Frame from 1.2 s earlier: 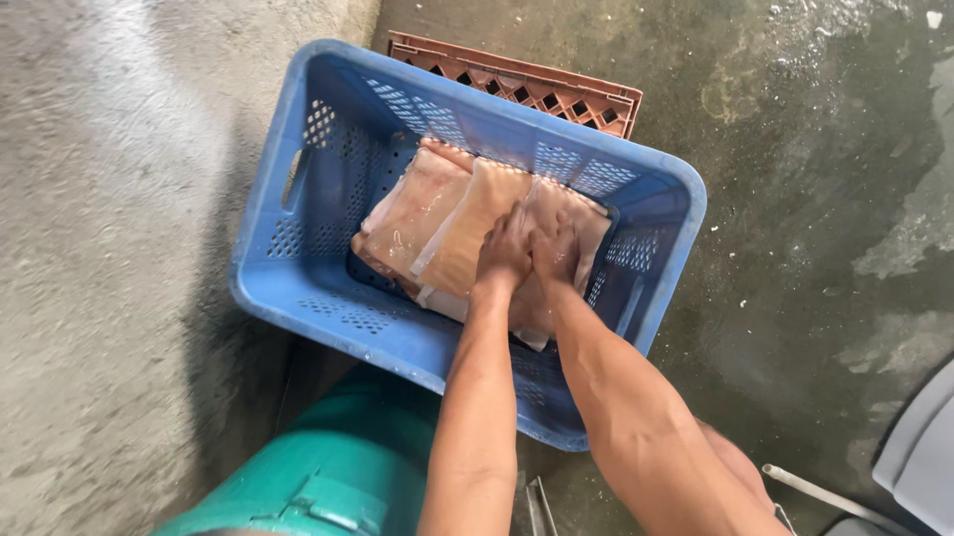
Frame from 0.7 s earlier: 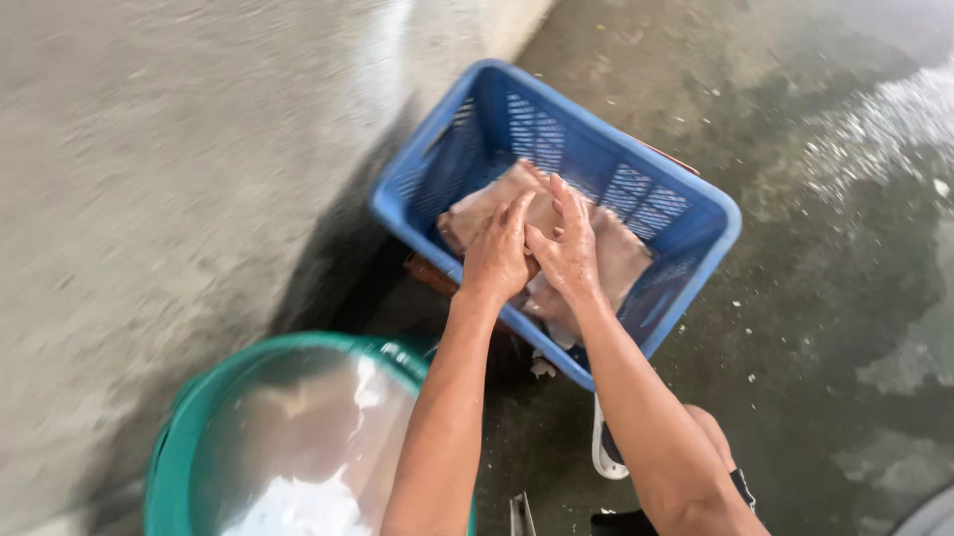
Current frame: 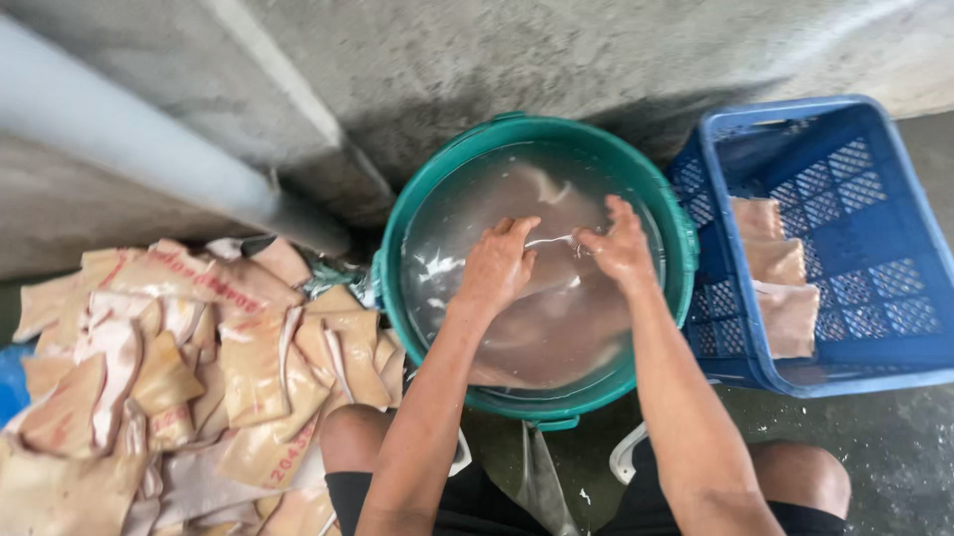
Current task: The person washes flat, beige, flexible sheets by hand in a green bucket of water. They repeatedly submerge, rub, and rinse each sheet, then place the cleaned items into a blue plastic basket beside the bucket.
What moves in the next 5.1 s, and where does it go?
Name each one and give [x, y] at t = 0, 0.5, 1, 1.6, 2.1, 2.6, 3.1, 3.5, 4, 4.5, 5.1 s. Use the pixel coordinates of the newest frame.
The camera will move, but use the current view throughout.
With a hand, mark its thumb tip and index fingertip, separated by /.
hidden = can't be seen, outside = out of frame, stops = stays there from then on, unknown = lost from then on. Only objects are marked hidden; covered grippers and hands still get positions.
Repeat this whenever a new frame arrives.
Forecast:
pale skin sheet with red mark: hidden hidden [529, 220] [560, 232] [492, 216] [496, 237] [616, 170] [663, 177] [590, 185] [527, 232] [493, 215]
pale pink skin sheet: hidden hidden hidden hidden [469, 259] [488, 278] [475, 254] [485, 267] [525, 277] [477, 329] [477, 329]
left hand: [533, 254]/[536, 217] [517, 295]/[511, 238] [530, 305]/[500, 227] [519, 271]/[501, 252] [470, 232]/[472, 224] [503, 261]/[502, 241] [447, 273]/[451, 249] [436, 287]/[441, 269] [509, 293]/[454, 241] [505, 245]/[496, 230] [470, 223]/[483, 235]
right hand: [572, 232]/[614, 195] [574, 245]/[597, 214] [553, 235]/[548, 233] [593, 195]/[577, 189] [499, 294]/[509, 230] [513, 258]/[513, 235] [649, 162]/[651, 136] [715, 165]/[736, 127] [641, 190]/[623, 159] [582, 186]/[589, 144] [501, 252]/[494, 217]

